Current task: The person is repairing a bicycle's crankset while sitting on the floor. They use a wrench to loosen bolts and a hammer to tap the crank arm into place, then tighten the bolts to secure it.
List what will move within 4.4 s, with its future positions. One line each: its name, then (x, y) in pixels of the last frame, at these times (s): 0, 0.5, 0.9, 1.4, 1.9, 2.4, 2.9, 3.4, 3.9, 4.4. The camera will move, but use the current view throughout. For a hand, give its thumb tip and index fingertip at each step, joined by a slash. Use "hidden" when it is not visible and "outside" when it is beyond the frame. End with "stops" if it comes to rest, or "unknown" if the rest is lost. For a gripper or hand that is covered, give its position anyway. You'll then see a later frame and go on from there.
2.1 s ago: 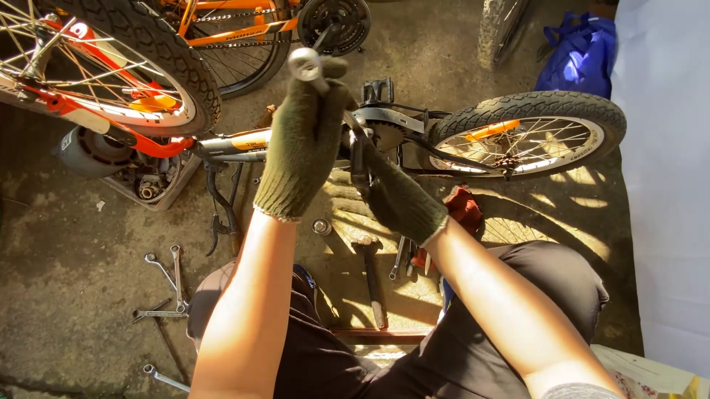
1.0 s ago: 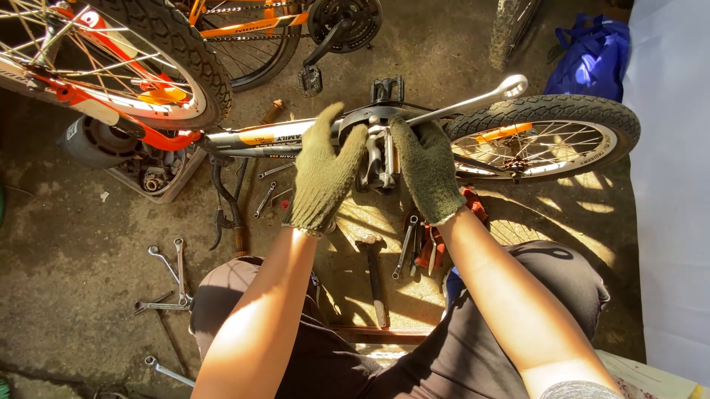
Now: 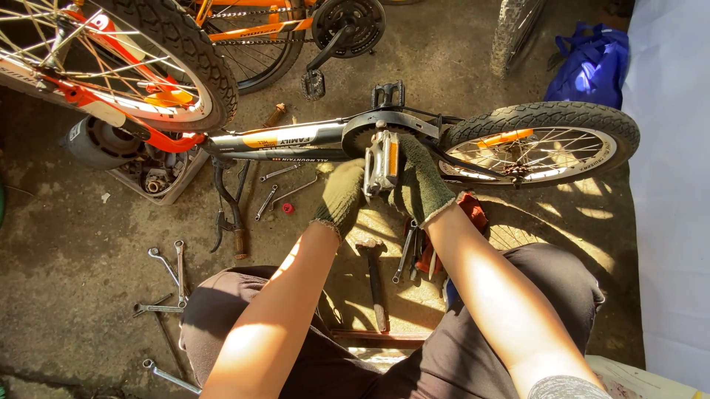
long silver combination wrench: hidden hidden hidden (332, 141) (433, 93) (441, 125) hidden hidden hidden (334, 107)
silver metal bicycle pedal: (382, 162) (393, 173) (396, 175) (392, 175) (383, 170) (386, 165) (374, 162) (360, 173) (385, 169) (387, 160)
left hand: (374, 177)/(380, 163) (400, 179)/(395, 152) (380, 167)/(369, 161) (307, 131)/(318, 141) (448, 93)/(453, 81) (372, 158)/(362, 127) (345, 159)/(352, 149) (379, 173)/(355, 156) (358, 156)/(360, 160) (323, 97)/(306, 66)
right hand: (392, 116)/(379, 132) (389, 126)/(376, 144) (376, 137)/(362, 158) (401, 145)/(393, 158) (391, 127)/(400, 118) (418, 106)/(428, 113) (392, 134)/(388, 140) (367, 200)/(375, 156) (382, 143)/(372, 153) (363, 162)/(371, 170)

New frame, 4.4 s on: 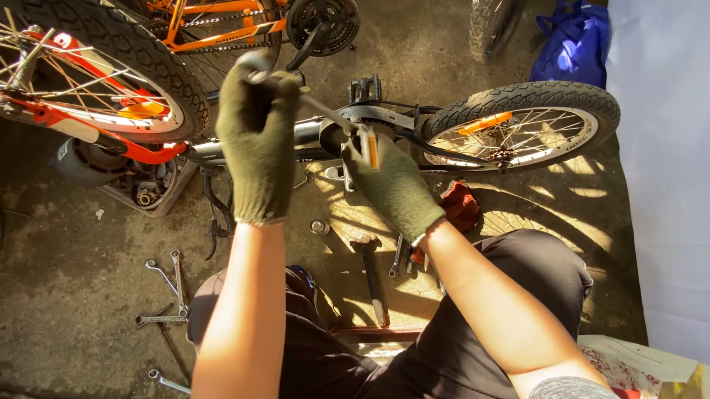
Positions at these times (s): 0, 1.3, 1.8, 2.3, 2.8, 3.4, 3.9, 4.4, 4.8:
long silver combination wrench: (306, 100) hidden hidden hidden (302, 106) (436, 91) hidden hidden hidden
silver metal bicycle pedal: (365, 151) (356, 156) (360, 165) (370, 162) (368, 158) (368, 154) (369, 152) (360, 157) (360, 162)
left hand: (293, 90)/(271, 59) (354, 148)/(350, 125) (373, 204)/(367, 175) (355, 152)/(362, 156) (296, 91)/(277, 82) (418, 96)/(429, 67) (362, 158)/(358, 127) (354, 168)/(358, 162) (377, 160)/(372, 143)
right hand: (346, 156)/(355, 163) (383, 138)/(380, 142) (386, 148)/(371, 153) (385, 147)/(369, 156) (367, 146)/(371, 132) (376, 102)/(385, 115) (388, 130)/(385, 140) (381, 139)/(373, 141) (384, 141)/(373, 146)

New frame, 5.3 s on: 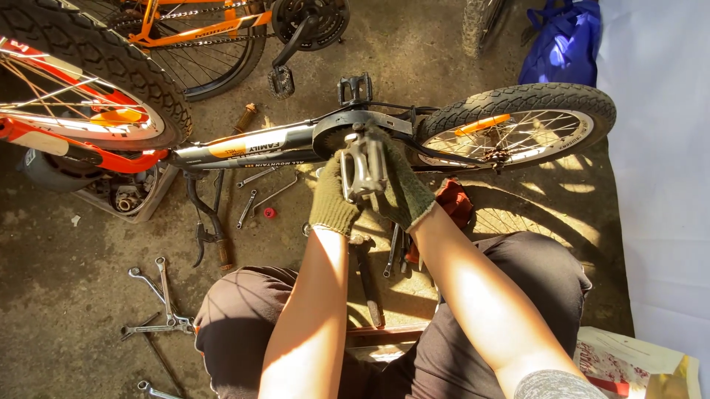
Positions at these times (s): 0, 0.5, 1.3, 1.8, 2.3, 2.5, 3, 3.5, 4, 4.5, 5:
long silver combination wrench: hidden (297, 94) (421, 111) hidden hidden hidden (326, 146) (324, 133) (328, 130) (336, 125) (344, 124)
silver metal bicycle pedal: (363, 168) (350, 163) (370, 166) (351, 158) (342, 159) (341, 158) (377, 165) (379, 161) (392, 163) (405, 163) (408, 161)
left hand: (338, 150)/(342, 157) (300, 88)/(283, 70) (347, 143)/(340, 121) (346, 158)/(343, 139) (377, 208)/(368, 164) (372, 177)/(364, 149) (322, 141)/(314, 157) (277, 109)/(280, 125) (261, 95)/(279, 127) (300, 100)/(305, 90) (298, 90)/(315, 104)
right hand: (387, 136)/(373, 137) (352, 144)/(366, 122) (395, 106)/(395, 126) (361, 130)/(356, 143) (359, 140)/(350, 145) (364, 140)/(355, 142) (358, 136)/(352, 141) (339, 150)/(363, 120) (372, 140)/(396, 117) (375, 152)/(402, 133) (382, 151)/(407, 130)

